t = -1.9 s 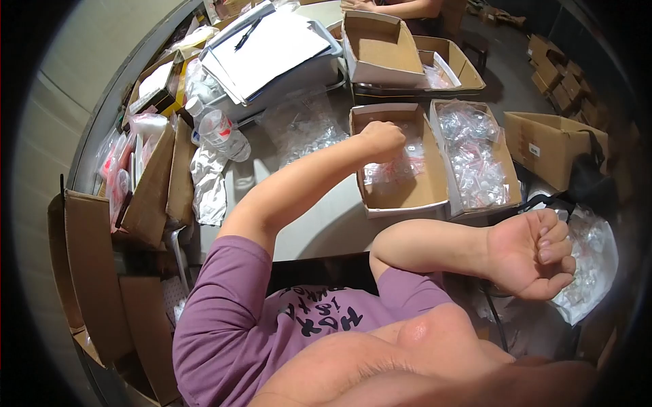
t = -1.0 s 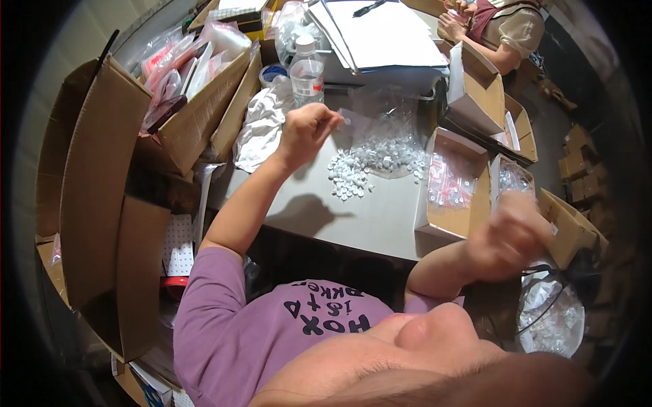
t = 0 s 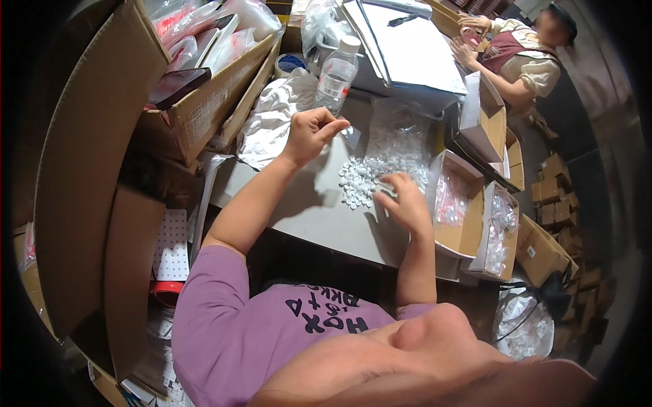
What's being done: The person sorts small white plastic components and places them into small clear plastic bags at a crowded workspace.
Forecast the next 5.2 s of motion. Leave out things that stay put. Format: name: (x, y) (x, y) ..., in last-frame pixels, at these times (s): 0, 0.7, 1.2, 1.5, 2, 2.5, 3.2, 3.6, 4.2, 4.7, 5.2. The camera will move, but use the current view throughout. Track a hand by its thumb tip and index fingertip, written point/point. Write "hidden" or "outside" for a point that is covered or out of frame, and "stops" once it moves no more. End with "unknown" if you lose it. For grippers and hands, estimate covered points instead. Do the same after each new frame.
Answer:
small clear zip bag: (350, 135) (343, 125) (345, 147) (345, 151) (361, 194) (367, 198) (361, 192) (359, 195) (371, 189) (375, 189) (386, 178)
left hand: (342, 126)/(338, 128) (344, 128)/(340, 127) (357, 155)/(349, 150) (363, 162)/(347, 149) (363, 203)/(352, 191) (366, 209)/(364, 198) (368, 207)/(372, 196) (366, 218)/(367, 206) (373, 188)/(370, 181) (376, 180)/(372, 186) (371, 171)/(372, 172)
right hand: (378, 197)/(385, 180) (381, 211)/(385, 190) (374, 206)/(374, 195) (381, 204)/(378, 195) (376, 204)/(377, 201) (376, 197)/(375, 191) (367, 196)/(369, 188) (368, 205)/(363, 197) (376, 191)/(379, 188) (379, 187)/(381, 191) (390, 188)/(395, 193)

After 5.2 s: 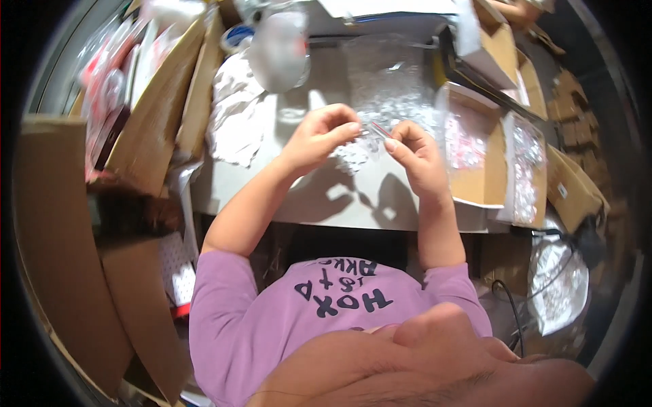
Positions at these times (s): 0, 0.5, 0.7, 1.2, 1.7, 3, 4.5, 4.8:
small clear zip bag: (378, 132) (523, 139) hidden hidden hidden hidden hidden hidden
small clear zip bag: hidden hidden hidden (475, 144) (374, 126) (344, 120) (354, 140) (359, 131)
pinch of small white plastic components: hidden hidden hidden hidden hidden (376, 158) hidden (359, 133)
left hand: (358, 128)/(360, 128) (353, 125)/(351, 114) (353, 123)/(352, 113) (355, 128)/(355, 119) (367, 141)/(372, 123) (335, 113)/(333, 117) (358, 153)/(357, 135) (355, 142)/(360, 129)
right hand: (386, 144)/(393, 148) (515, 140)/(519, 140) (470, 143)/(474, 138) (486, 136)/(485, 131) (385, 131)/(393, 111) (377, 164)/(373, 154) (365, 143)/(361, 132) (365, 143)/(366, 135)

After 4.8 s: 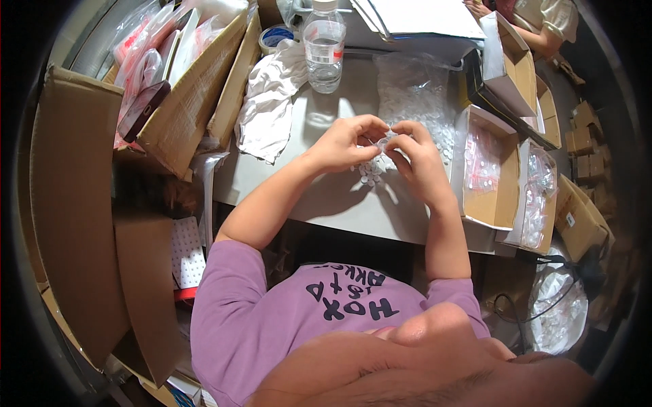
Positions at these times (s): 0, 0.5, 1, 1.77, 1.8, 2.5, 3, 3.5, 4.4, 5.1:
small clear zip bag: hidden hidden hidden hidden hidden (389, 145) (368, 125) (352, 111) (374, 127) (379, 143)
pinch of small white plastic components: hidden hidden hidden hidden hidden hidden hidden hidden (387, 154) (385, 141)
left hand: (379, 152)/(385, 141) (380, 148)/(378, 150) (375, 134)/(375, 136) (375, 134)/(374, 126) (376, 135)/(375, 127) (377, 149)/(382, 144) (358, 124)/(364, 120) (351, 109)/(348, 111) (372, 130)/(368, 126) (380, 155)/(381, 140)
right hand: (389, 155)/(390, 147) (384, 155)/(387, 154) (397, 153)/(405, 158) (491, 175)/(493, 168) (492, 174)/(494, 167) (389, 149)/(398, 137) (377, 173)/(373, 152) (379, 161)/(377, 159) (385, 158)/(381, 149) (391, 149)/(388, 135)

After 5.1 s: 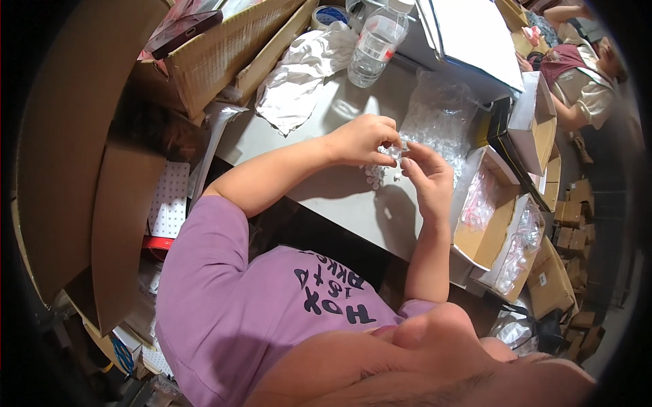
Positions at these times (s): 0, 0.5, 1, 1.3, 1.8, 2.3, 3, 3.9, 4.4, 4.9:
small clear zip bag: (395, 151) (399, 149) (403, 152) (401, 154) (402, 153) (397, 161) (399, 153) (401, 152) (537, 227) hidden
left hand: (392, 163)/(397, 149) (394, 166)/(399, 151) (396, 158)/(403, 151) (393, 166)/(405, 151) (398, 150)/(398, 150) (396, 158)/(390, 158) (394, 159)/(396, 158) (397, 149)/(394, 152) (389, 131)/(393, 125) (393, 137)/(396, 131)
right hand: (405, 161)/(406, 146) (410, 161)/(411, 146) (398, 170)/(401, 155) (408, 161)/(410, 157) (401, 162)/(408, 146) (398, 163)/(398, 167) (403, 159)/(403, 164) (400, 163)/(405, 165) (528, 222)/(524, 228) (480, 222)/(485, 215)

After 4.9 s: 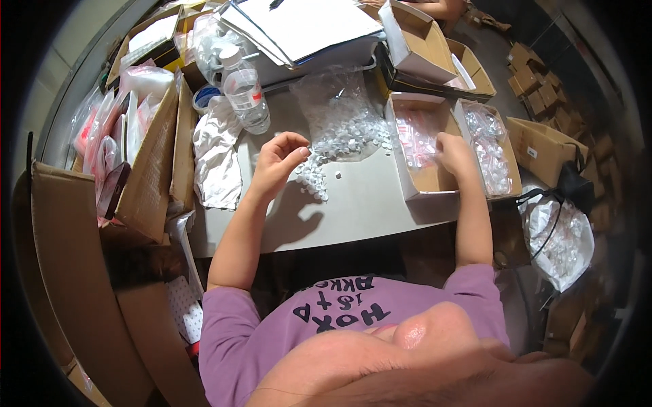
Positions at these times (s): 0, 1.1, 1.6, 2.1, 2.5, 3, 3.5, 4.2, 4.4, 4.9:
small clear zip bag: hidden (306, 143) (300, 143) (302, 140) (312, 147) (326, 165) (327, 162) (310, 165) stops
pinch of small white plastic components: hidden hidden hidden (326, 159) (329, 156) (330, 147) hidden hidden hidden (312, 165)
left hand: (306, 151)/(307, 144) (298, 146)/(298, 140) (295, 140)/(291, 142) (298, 141)/(297, 139) (305, 150)/(297, 148) (331, 177)/(326, 163) (334, 172)/(327, 159) (320, 173)/(318, 159) (317, 179)/(319, 168) (322, 176)/(322, 164)
right hand: (440, 154)/(440, 145) (338, 187)/(328, 163) (329, 180)/(322, 174) (327, 164)/(322, 159) (336, 145)/(322, 142) (348, 136)/(328, 133) (344, 158)/(322, 152) (327, 170)/(315, 161) (324, 174)/(318, 167) (321, 168)/(322, 162)

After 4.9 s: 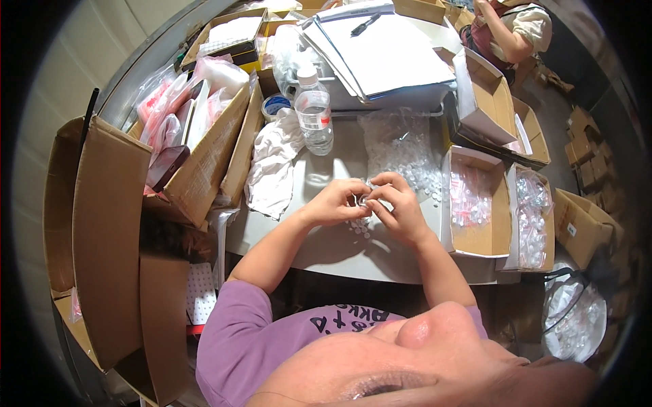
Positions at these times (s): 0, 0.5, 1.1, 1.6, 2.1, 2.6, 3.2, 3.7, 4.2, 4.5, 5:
small clear zip bag: (364, 200) (358, 213) (376, 188) (361, 198) (372, 193) (516, 212) hidden hidden hidden hidden hidden
small clear zip bag: hidden hidden hidden hidden hidden hidden hidden (497, 207) (420, 185) (361, 175) (350, 168)
pinch of small white plastic components: (362, 200) (358, 214) hidden hidden hidden hidden hidden hidden hidden hidden hidden
left hand: (369, 213)/(371, 202) (363, 227)/(360, 216) (363, 191)/(361, 177) (357, 197)/(357, 194) (356, 191)/(356, 183) (357, 193)/(354, 161) (356, 189)/(349, 151) (360, 193)/(358, 159) (364, 202)/(368, 177) (348, 173)/(352, 166) (340, 168)/(344, 161)
right hand: (370, 205)/(372, 200) (368, 222)/(365, 213) (383, 188)/(386, 185) (368, 202)/(370, 196) (382, 201)/(388, 199) (510, 219)/(515, 216) (491, 211)/(494, 202) (503, 207)/(505, 198) (438, 194)/(434, 184) (380, 192)/(378, 185) (361, 228)/(354, 212)

